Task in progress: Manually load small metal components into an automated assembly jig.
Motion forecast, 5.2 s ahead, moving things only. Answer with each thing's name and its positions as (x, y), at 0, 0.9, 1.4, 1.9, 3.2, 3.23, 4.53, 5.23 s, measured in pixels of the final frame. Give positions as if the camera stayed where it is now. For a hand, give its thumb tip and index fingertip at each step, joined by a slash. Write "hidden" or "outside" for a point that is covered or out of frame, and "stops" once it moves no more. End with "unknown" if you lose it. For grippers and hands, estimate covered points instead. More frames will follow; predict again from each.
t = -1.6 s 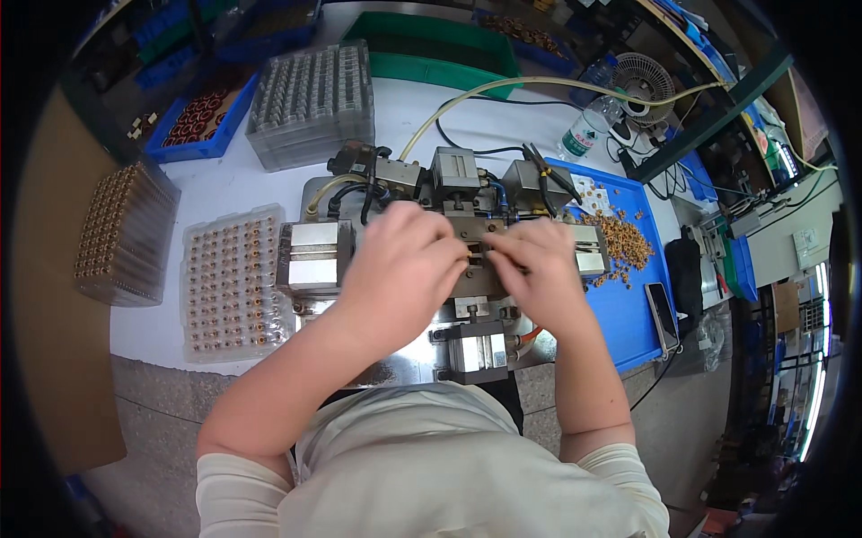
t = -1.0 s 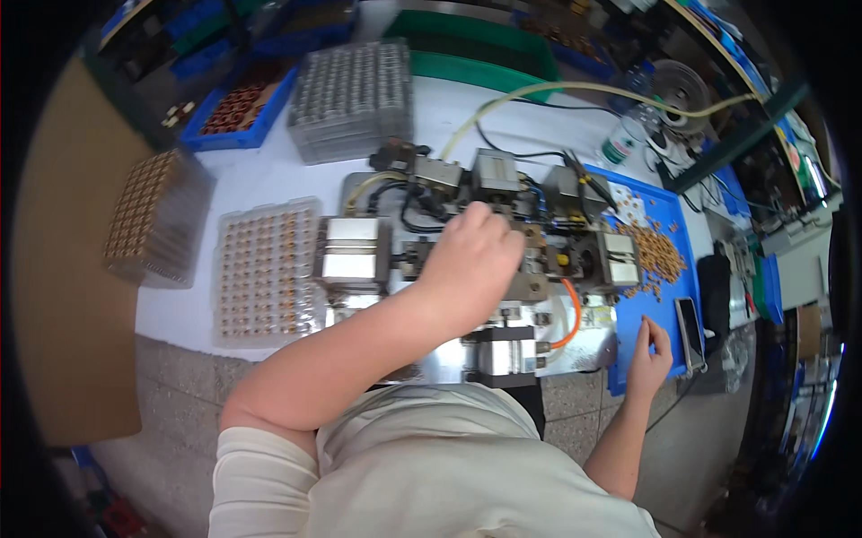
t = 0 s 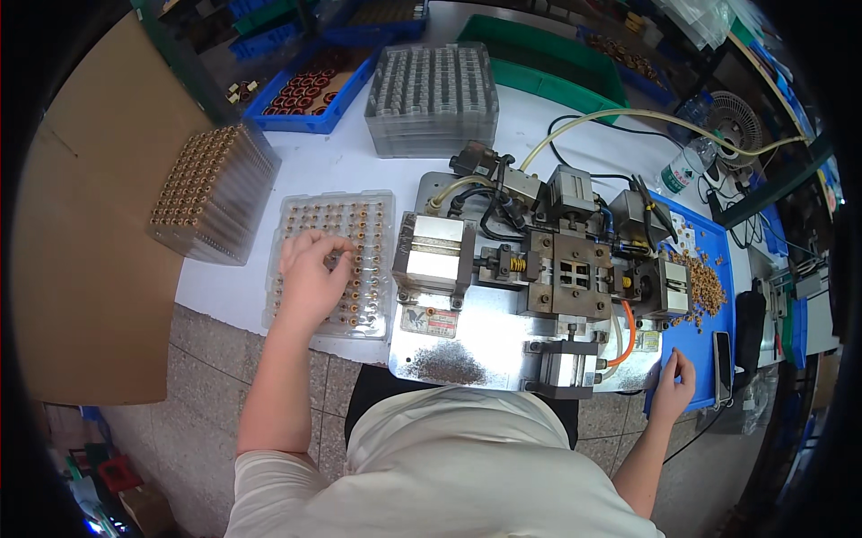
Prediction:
small copper ring component: hidden hidden hidden (667, 369) (578, 271) (577, 271) (588, 277) (498, 212)
left hand: (345, 261)/(347, 252) (318, 292)/(323, 274) (320, 308)/(328, 297) (322, 312)/(330, 302) (336, 322)/(343, 314) (336, 322)/(343, 314) (569, 276)/(576, 272) (493, 233)/(499, 218)
right hand: (673, 359)/(673, 352) (657, 375)/(657, 372) (661, 369)/(661, 358) (664, 380)/(667, 377) (587, 280)/(588, 276) (586, 280)/(587, 276) (626, 285)/(628, 269) (677, 355)/(681, 352)

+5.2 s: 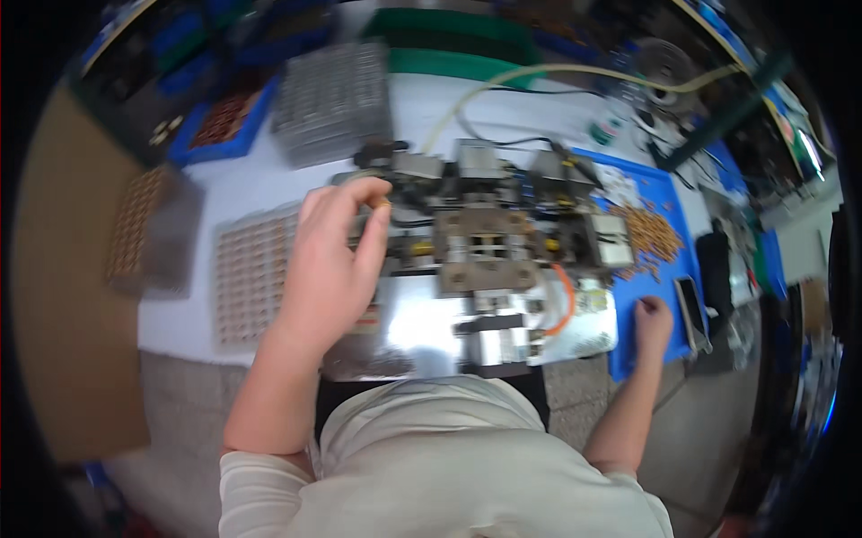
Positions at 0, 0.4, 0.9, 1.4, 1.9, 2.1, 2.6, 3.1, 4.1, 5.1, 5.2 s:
small copper ring component: (382, 200) (260, 333) hidden hidden hidden hidden hidden hidden hidden hidden hidden
small copper ring component: hidden (666, 245) (495, 240) (497, 243) (488, 246) (491, 245) (488, 246) (484, 247) (241, 305) hidden hidden
handful of copper ring components: hidden hidden hidden hidden hidden hidden (645, 250) (642, 263) (633, 307) stops
small copper ring component: hidden hidden hidden hidden hidden hidden hidden hidden (689, 299) (488, 242) (493, 238)
left hand: (382, 222)/(385, 206) (258, 339)/(256, 333) (259, 343)/(255, 335) (268, 334)/(263, 321) (256, 329)/(251, 316) (330, 276)/(334, 261) (477, 250)/(482, 243) (473, 251)/(480, 245) (242, 317)/(241, 309) (269, 330)/(267, 318) (265, 332)/(263, 320)
right hand: (638, 305)/(643, 302) (664, 255)/(664, 244) (510, 245)/(505, 235) (510, 250)/(507, 241) (498, 248)/(495, 243) (505, 250)/(500, 242) (649, 251)/(655, 241) (639, 258)/(642, 259) (685, 306)/(689, 296) (501, 252)/(496, 242) (507, 250)/(502, 242)

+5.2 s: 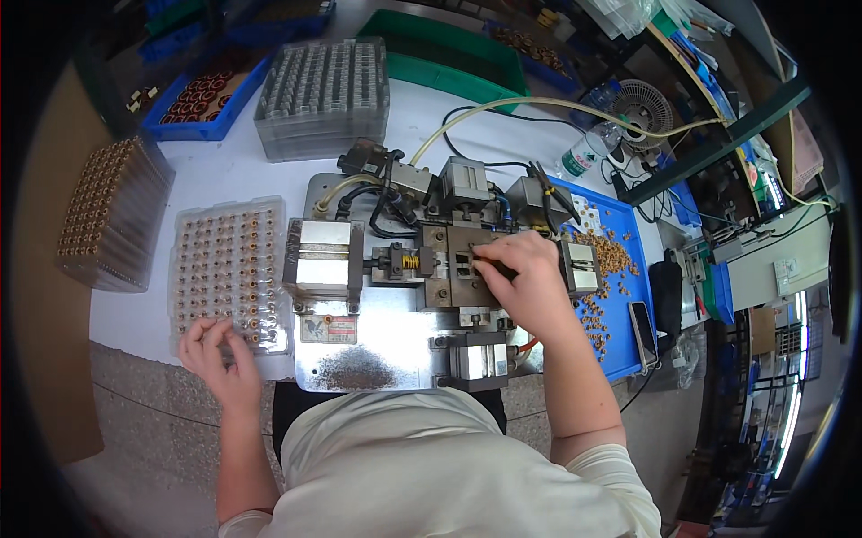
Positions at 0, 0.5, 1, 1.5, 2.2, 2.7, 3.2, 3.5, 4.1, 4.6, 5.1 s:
small copper ring component: (473, 257) (469, 262) (480, 263) (463, 231) (226, 308) hidden hidden hidden hidden hidden hidden
small copper ring component: hidden hidden hidden (599, 331) (507, 259) (468, 263) (469, 263) (468, 261) (478, 260) (251, 218) (227, 293)
small copper ring component: hidden hidden hidden hidden hidden hidden hidden hidden hidden (611, 331) (516, 259)
left hand: (229, 334)/(228, 321) (222, 318)/(222, 304) (470, 273)/(472, 267) (452, 243)/(462, 234) (221, 320)/(221, 312) (218, 322)/(213, 309) (206, 323)/(201, 309) (315, 273)/(327, 258) (470, 267)/(478, 261) (249, 238)/(247, 227) (223, 302)/(221, 297)
right hand: (486, 270)/(482, 261) (479, 267)/(478, 261) (625, 285)/(624, 276) (603, 337)/(606, 331) (515, 270)/(515, 258) (480, 269)/(478, 262) (481, 270)/(476, 262) (481, 268)/(474, 260) (627, 327)/(627, 328) (612, 331)/(615, 331) (523, 267)/(524, 257)

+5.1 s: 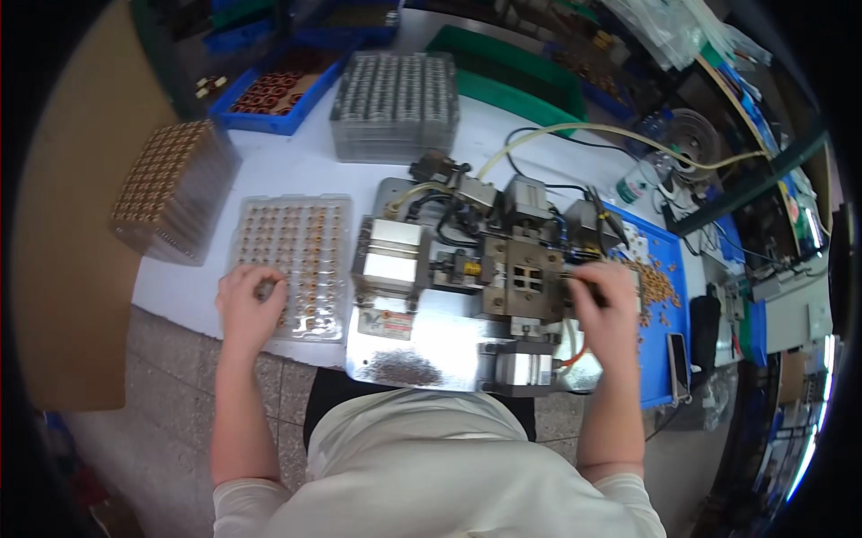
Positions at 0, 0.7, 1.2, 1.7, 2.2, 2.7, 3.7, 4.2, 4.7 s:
small copper ring component: (567, 277) (532, 274) (524, 278) (539, 279) (518, 248) (265, 259) hidden hidden hidden
small copper ring component: hidden hidden hidden hidden (629, 368) (646, 363) (534, 275) (528, 276) (527, 272)
left hand: (278, 287)/(276, 283) (275, 312)/(274, 299) (276, 296)/(276, 282) (527, 281)/(530, 276) (508, 258)/(518, 251) (259, 264)/(262, 256) (280, 301)/(278, 282) (279, 310)/(281, 294) (278, 311)/(280, 296)
right hand: (573, 286)/(575, 275) (536, 284)/(536, 277) (533, 283)/(533, 278) (635, 309)/(636, 296) (631, 374)/(635, 376) (648, 363)/(650, 360) (543, 284)/(542, 271) (539, 284)/(536, 275) (535, 283)/(535, 273)

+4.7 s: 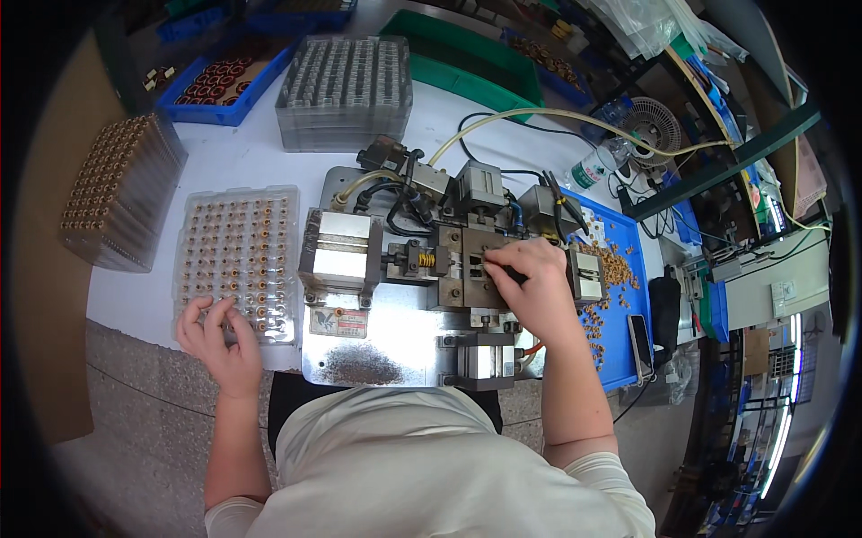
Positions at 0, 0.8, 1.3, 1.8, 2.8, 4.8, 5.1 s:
small copper ring component: (483, 260) (481, 265) (489, 263) (308, 181) hidden hidden hidden
small copper ring component: hidden hidden hidden (596, 350) (486, 266) (251, 192) (234, 239)
small copper ring component: hidden hidden hidden hidden hidden (631, 340) (625, 290)
left hand: (230, 314)/(230, 298) (395, 254)/(419, 241) (480, 269)/(487, 262) (296, 201)/(299, 185) (237, 311)/(236, 297) (258, 213)/(258, 202) (229, 247)/(230, 241)
right hand: (493, 271)/(492, 260) (493, 270)/(490, 261) (622, 333)/(622, 329) (599, 356)/(601, 351) (496, 273)/(494, 265) (623, 342)/(624, 340) (621, 297)/(623, 291)

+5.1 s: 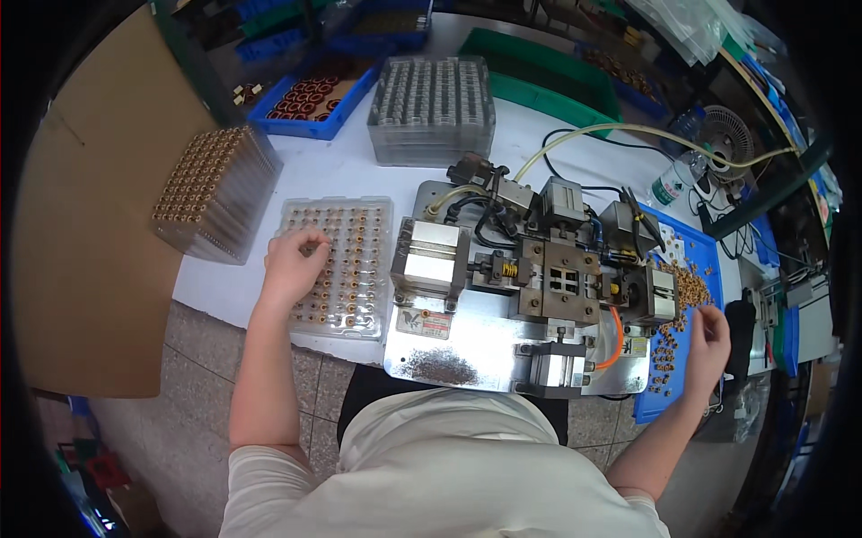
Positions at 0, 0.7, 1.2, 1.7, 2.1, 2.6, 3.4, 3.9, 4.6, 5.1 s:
small copper ring component: (698, 309) (561, 278) (559, 278) (560, 278) (561, 274) (388, 176) (313, 236) hidden hidden hidden
small copper ring component: hidden hidden hidden hidden hidden (677, 387) (565, 279) (559, 274) (556, 277) (563, 274)
left hand: (322, 249)/(323, 243) (315, 290)/(316, 276) (305, 303)/(307, 290) (523, 272)/(534, 263) (555, 280)/(563, 273) (381, 195)/(384, 183) (310, 249)/(309, 240) (311, 313)/(313, 302) (360, 278)/(369, 264) (553, 282)/(559, 277)
right hand: (694, 317)/(696, 311) (570, 285)/(570, 279) (568, 282)/(566, 278) (588, 285)/(585, 274) (690, 370)/(689, 369) (680, 391)/(682, 388) (577, 284)/(575, 275) (569, 284)/(568, 278) (568, 282)/(565, 276) (683, 349)/(685, 343)

